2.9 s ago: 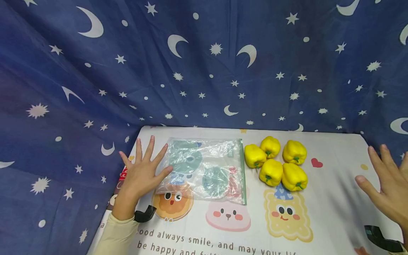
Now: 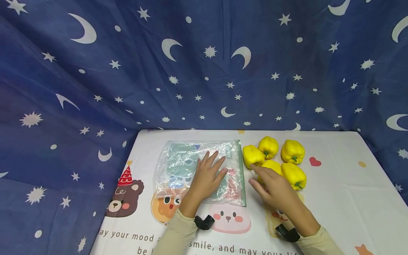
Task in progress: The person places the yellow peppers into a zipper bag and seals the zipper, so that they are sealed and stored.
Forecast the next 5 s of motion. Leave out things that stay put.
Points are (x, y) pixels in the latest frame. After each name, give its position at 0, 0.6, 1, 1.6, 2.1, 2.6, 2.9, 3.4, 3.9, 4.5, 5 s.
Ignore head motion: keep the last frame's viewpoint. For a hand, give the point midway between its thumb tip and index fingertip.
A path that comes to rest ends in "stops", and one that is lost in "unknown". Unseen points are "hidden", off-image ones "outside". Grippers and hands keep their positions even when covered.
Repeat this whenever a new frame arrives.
left hand: (225, 163) (226, 166) (223, 167) (227, 172) unknown
right hand: (250, 173) (241, 177) (243, 179) (241, 180) (239, 183) stops

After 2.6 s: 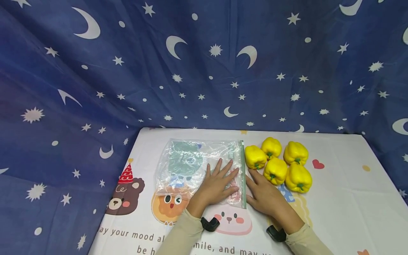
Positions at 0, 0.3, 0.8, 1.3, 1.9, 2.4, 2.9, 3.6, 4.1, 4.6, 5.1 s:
right hand: (241, 184) (242, 184) (242, 184) (243, 184) (242, 184) (241, 184) (241, 184) (241, 184) (247, 175) (256, 163) (256, 157)

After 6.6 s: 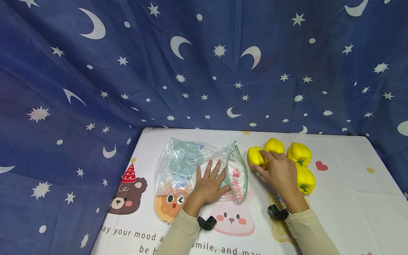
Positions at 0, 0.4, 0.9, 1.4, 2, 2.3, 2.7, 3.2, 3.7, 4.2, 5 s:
yellow bell pepper: (258, 158) (258, 157) (255, 159) (249, 163) (245, 167) (244, 168) (242, 171) (240, 173) (239, 172) (236, 172) (233, 173)
right hand: (257, 159) (257, 159) (256, 161) (250, 166) (246, 169) (244, 170) (243, 172) (244, 172) (245, 173) (240, 173) (241, 174)

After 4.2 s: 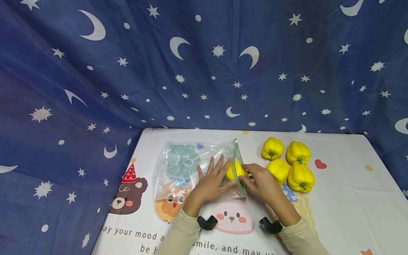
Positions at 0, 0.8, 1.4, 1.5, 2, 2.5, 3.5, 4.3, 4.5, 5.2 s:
yellow bell pepper: (235, 171) (232, 171) (231, 171) (230, 171) (224, 173) stops
right hand: (240, 172) (241, 172) (241, 172) (240, 173) (240, 174) (240, 173) (250, 167) (273, 162) (276, 163) (278, 168)

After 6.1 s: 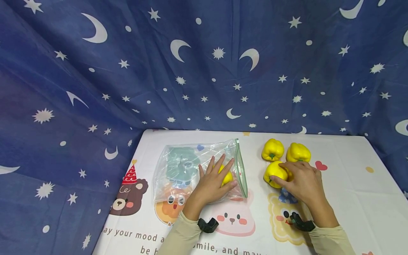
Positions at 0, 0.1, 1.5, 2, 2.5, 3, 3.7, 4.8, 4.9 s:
yellow bell pepper: (276, 174) (276, 174) (264, 172) (258, 173) (253, 174) (248, 173) (244, 173) (239, 175) (239, 175)
right hand: (276, 172) (276, 172) (265, 169) (258, 169) (253, 169) (249, 170) (247, 172) (244, 174) (244, 174)

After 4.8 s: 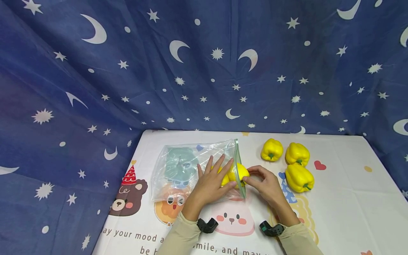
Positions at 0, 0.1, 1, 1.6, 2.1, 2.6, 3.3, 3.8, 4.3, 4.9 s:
yellow bell pepper: (238, 175) (238, 175) (231, 172) (225, 167) stops
right hand: (244, 174) (244, 174) (241, 174) (240, 173) (240, 173) (243, 172) (277, 163) (295, 165) (292, 170) (293, 170)

